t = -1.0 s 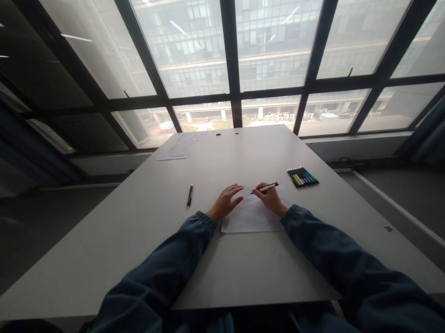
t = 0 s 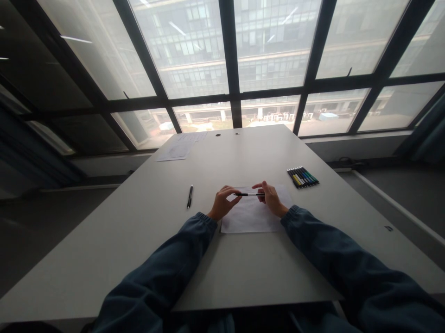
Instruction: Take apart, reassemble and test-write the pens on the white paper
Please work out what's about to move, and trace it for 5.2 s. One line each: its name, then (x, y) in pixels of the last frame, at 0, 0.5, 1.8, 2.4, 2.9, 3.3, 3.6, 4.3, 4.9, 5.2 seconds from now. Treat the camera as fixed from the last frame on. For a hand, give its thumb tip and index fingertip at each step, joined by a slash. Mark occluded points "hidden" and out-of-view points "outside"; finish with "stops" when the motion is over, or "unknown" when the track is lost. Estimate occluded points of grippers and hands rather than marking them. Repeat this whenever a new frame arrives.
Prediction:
black marker pen: (251, 194) (249, 196) (313, 173) (313, 175) stops
black ballpoint pen with clip: (190, 196) (190, 196) (190, 196) (190, 196) (190, 196) (190, 196) (190, 196) (189, 193) (223, 192) (238, 184)
left hand: (242, 196)/(241, 194) (241, 197)/(241, 194) (242, 206)/(244, 197) (242, 205)/(243, 197) (242, 205)/(243, 196) (239, 199)/(241, 191) (231, 195)/(234, 190) (194, 192)/(190, 191) (225, 183)/(223, 176) (232, 183)/(227, 183)
right hand: (264, 181)/(253, 190) (254, 189)/(251, 194) (318, 175)/(320, 176) (316, 175)/(317, 177) (316, 175)/(318, 176) (318, 175)/(320, 176) (318, 167)/(319, 168) (243, 201)/(244, 205) (242, 201)/(239, 195) (252, 187)/(252, 186)

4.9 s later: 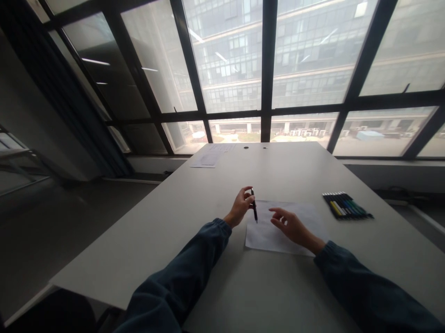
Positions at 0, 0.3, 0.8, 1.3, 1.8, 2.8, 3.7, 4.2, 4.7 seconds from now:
black ballpoint pen with clip: (254, 206) (272, 201) (279, 203) stops
left hand: (254, 197)/(252, 188) (263, 198)/(257, 197) (264, 203)/(263, 201) (263, 203)/(262, 201) (263, 204)/(263, 202) stops
right hand: (271, 220)/(268, 211) (285, 206)/(283, 204) (297, 205)/(295, 202) (296, 205)/(296, 203) (297, 205)/(296, 205) stops

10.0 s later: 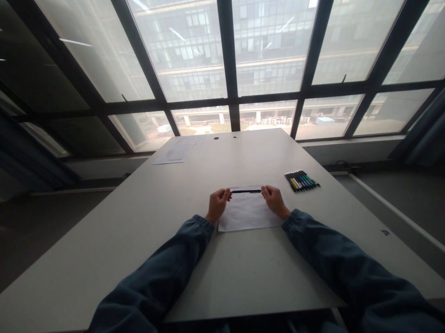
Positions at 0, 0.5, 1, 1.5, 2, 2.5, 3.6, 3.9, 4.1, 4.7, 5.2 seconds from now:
left hand: (230, 189)/(231, 197) (230, 189)/(232, 197) (229, 189)/(231, 198) (231, 190)/(232, 198) (232, 191)/(233, 196) (234, 193)/(234, 190) (234, 196)/(236, 197) (234, 197)/(236, 198) (234, 197)/(236, 199) (232, 193)/(234, 200) (237, 196)/(235, 189)
right hand: (262, 187)/(265, 197) (262, 187)/(266, 197) (263, 186)/(267, 197) (263, 186)/(265, 196) (260, 188)/(260, 188) (261, 188)/(262, 190) (260, 188)/(263, 193) (259, 190)/(262, 194) (259, 190)/(261, 194) (258, 189)/(259, 191) (261, 187)/(261, 190)

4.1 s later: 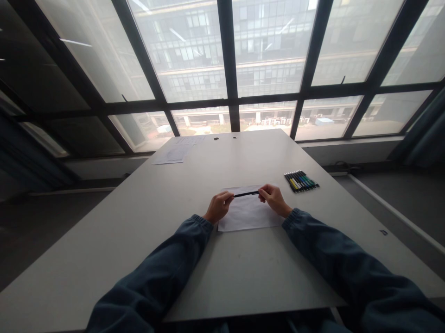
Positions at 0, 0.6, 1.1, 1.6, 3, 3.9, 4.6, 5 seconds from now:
left hand: (233, 197)/(236, 198) (232, 193)/(234, 200) (236, 195)/(235, 189) (234, 193)/(234, 193) (234, 193)/(234, 193) (233, 192)/(231, 202) (234, 193)/(235, 189) (238, 198)/(237, 195)

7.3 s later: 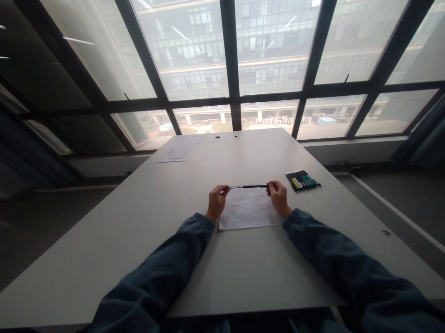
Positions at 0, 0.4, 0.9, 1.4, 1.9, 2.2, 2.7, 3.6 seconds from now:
thin pen refill: (236, 187) (232, 185) (234, 184) (239, 189) (243, 192) (243, 190) (243, 197) (244, 197)
left hand: (230, 189)/(231, 190) (227, 187)/(227, 188) (229, 188)/(230, 189) (234, 191)/(236, 192) (237, 193)/(238, 195) (236, 192)/(237, 194) (241, 199)/(242, 198) (242, 199)/(243, 198)
right hand: (269, 184)/(268, 186) (275, 181)/(273, 183) (265, 185)/(265, 185) (265, 189)/(262, 189) (265, 191)/(264, 191) (256, 191)/(254, 191) (245, 199)/(244, 196) (248, 196)/(248, 196)

